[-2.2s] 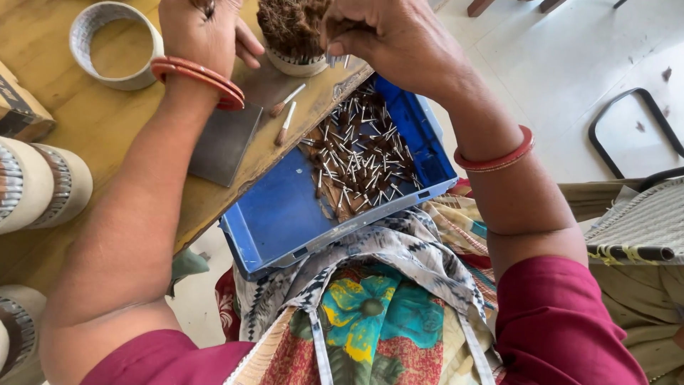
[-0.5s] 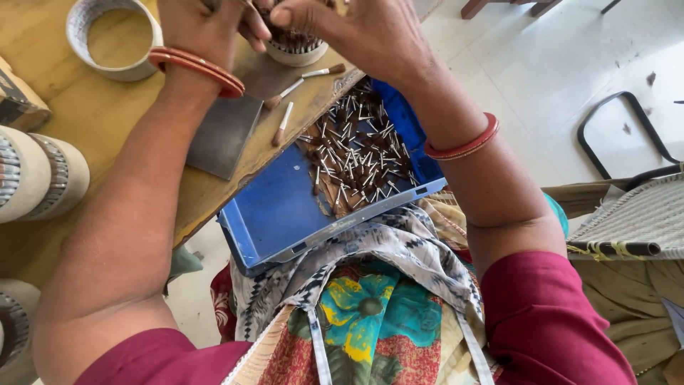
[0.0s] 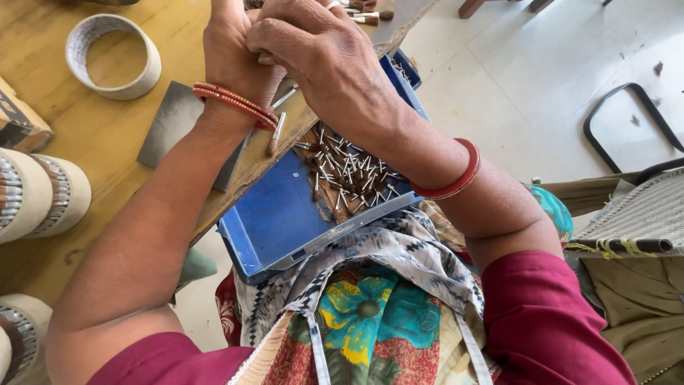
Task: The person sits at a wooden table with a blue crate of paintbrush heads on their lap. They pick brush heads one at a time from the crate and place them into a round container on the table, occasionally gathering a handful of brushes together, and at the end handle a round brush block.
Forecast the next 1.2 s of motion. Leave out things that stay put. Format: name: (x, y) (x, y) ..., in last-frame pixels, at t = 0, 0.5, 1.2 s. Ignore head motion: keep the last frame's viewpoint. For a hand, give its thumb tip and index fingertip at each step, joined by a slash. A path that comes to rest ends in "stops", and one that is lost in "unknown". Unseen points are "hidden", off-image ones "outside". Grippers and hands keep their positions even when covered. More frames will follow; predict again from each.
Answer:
left hand: (301, 35)/(266, 7) outside (311, 79)/(275, 3)
right hand: (262, 52)/(255, 36) (338, 45)/(335, 45) (318, 57)/(306, 46)

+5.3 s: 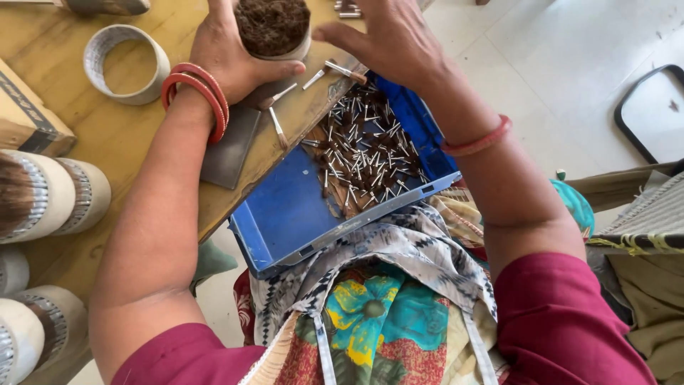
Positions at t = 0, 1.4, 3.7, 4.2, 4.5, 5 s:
single brush head with metal ferrule: (314, 78) (314, 78) (328, 60) hidden hidden hidden
handful of loose brush heads: (347, 9) (347, 9) (347, 9) (347, 9) (347, 9) (347, 23)
left hand: (298, 69)/outside outside (233, 20)/(243, 27) unknown
right hand: (321, 52)/(325, 14) (322, 82)/(327, 61) (330, 67)/(340, 62) (284, 102)/(281, 89) (288, 145)/(269, 134) (356, 73)/(345, 61)

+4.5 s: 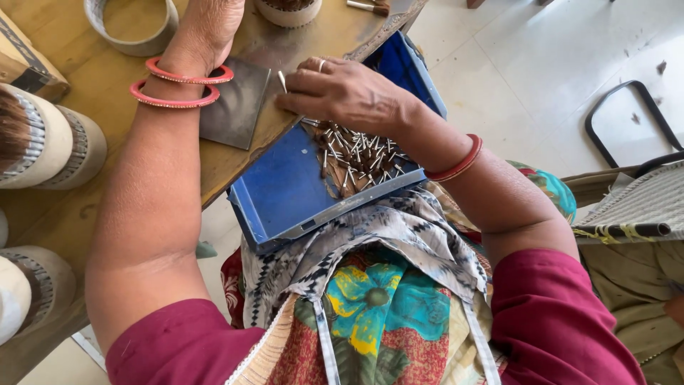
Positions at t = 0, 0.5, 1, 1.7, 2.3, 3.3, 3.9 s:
round bundle of brush heads in a ring: (289, 10) (289, 10) (289, 10) (289, 10) (289, 10) outside outside
handful of loose brush heads: (369, 5) outside outside outside outside hidden hidden
right hand: (305, 101)/(287, 87) (377, 34)/(366, 20) outside outside outside (332, 2)/outside (337, 6)/(335, 7)

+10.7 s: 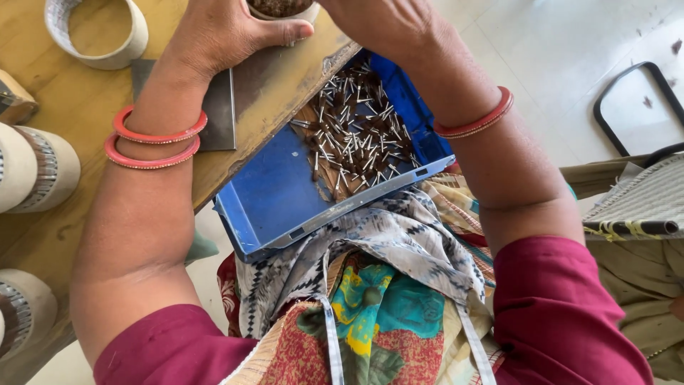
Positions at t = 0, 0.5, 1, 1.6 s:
round bundle of brush heads in a ring: (282, 9) (273, 10) (295, 16) (282, 5)
left hand: (303, 36)/(290, 5) (303, 37)/outside (293, 44)/outside (298, 60)/outside

